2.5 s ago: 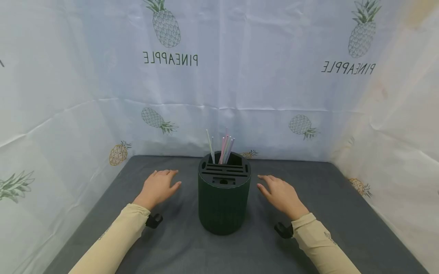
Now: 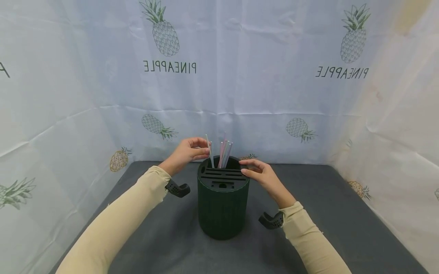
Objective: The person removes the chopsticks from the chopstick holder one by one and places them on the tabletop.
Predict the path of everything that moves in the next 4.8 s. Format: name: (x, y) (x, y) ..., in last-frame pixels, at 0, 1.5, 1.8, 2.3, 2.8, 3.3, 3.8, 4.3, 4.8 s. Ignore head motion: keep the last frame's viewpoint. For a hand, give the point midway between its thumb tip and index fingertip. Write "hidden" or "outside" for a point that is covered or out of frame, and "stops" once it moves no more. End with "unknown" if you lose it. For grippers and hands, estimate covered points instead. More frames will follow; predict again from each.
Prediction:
pale green straw-like chopstick: (210, 152) (177, 199) (179, 210) (179, 216) stops
light blue straw-like chopstick: hidden (206, 156) (206, 156) (206, 156) (206, 156) (206, 156) (206, 156) (206, 156) (201, 148)
left hand: (208, 149) (176, 173) (180, 185) (182, 194) (183, 194) (181, 149) (203, 152) (206, 159) (195, 137)

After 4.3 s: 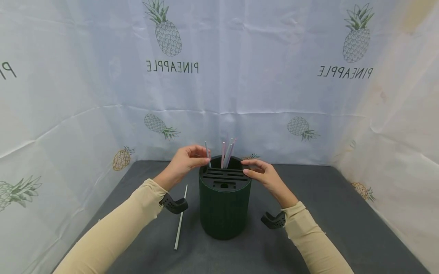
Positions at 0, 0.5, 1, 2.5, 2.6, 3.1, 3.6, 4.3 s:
light blue straw-like chopstick: (208, 155) (203, 147) (167, 138) (171, 215) stops
left hand: (209, 159) (198, 136) (154, 110) (175, 193) (175, 195) (176, 197) (177, 161) (225, 150)

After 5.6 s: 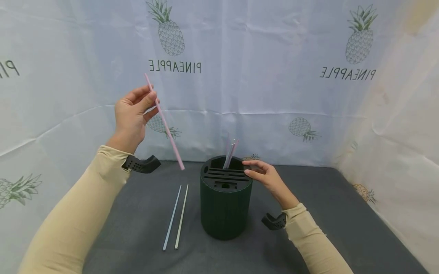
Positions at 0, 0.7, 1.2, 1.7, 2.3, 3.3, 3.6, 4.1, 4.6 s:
pink straw-like chopstick: (165, 122) (159, 200) (161, 215) (163, 219) stops
left hand: (153, 90) (160, 172) (166, 189) (168, 196) (170, 198) (185, 139) (217, 139) (230, 157) (228, 152)

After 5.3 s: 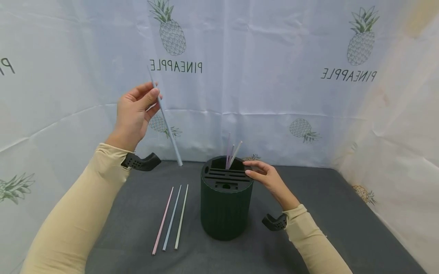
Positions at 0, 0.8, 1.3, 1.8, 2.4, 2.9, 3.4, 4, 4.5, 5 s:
light blue straw-like chopstick: (165, 116) (153, 198) (155, 211) (156, 218) stops
purple straw-like chopstick: (230, 156) (230, 156) (230, 156) (230, 156) (230, 156) (230, 156) (230, 156) (231, 156) (231, 156) (206, 122)
left hand: (155, 88) (155, 172) (159, 187) (161, 196) (163, 199) (162, 195) (179, 147) (231, 152) (232, 156) (197, 98)

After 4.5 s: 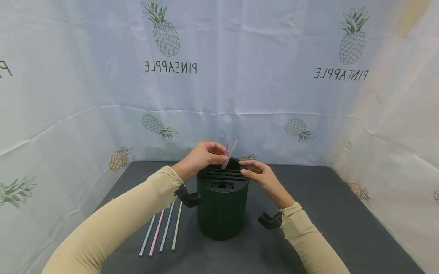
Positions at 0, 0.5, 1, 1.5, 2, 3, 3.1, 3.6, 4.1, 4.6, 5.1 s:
purple straw-like chopstick: (226, 155) (199, 122) (150, 139) (143, 189) (139, 212) (143, 224) stops
left hand: (227, 156) (191, 98) (142, 107) (140, 161) (144, 185) (151, 200) (152, 201) (152, 201) (154, 174) (198, 135) (222, 138)

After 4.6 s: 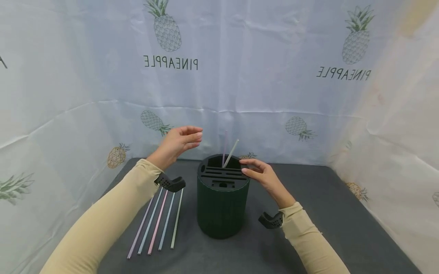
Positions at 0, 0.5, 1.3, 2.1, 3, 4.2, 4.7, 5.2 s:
purple straw-like chopstick: (224, 151) (224, 151) (221, 141) (142, 138) (128, 211) (133, 224) stops
left hand: (199, 133) (223, 137) (221, 127) (127, 103) (131, 180) (143, 198) (144, 200) (145, 186)

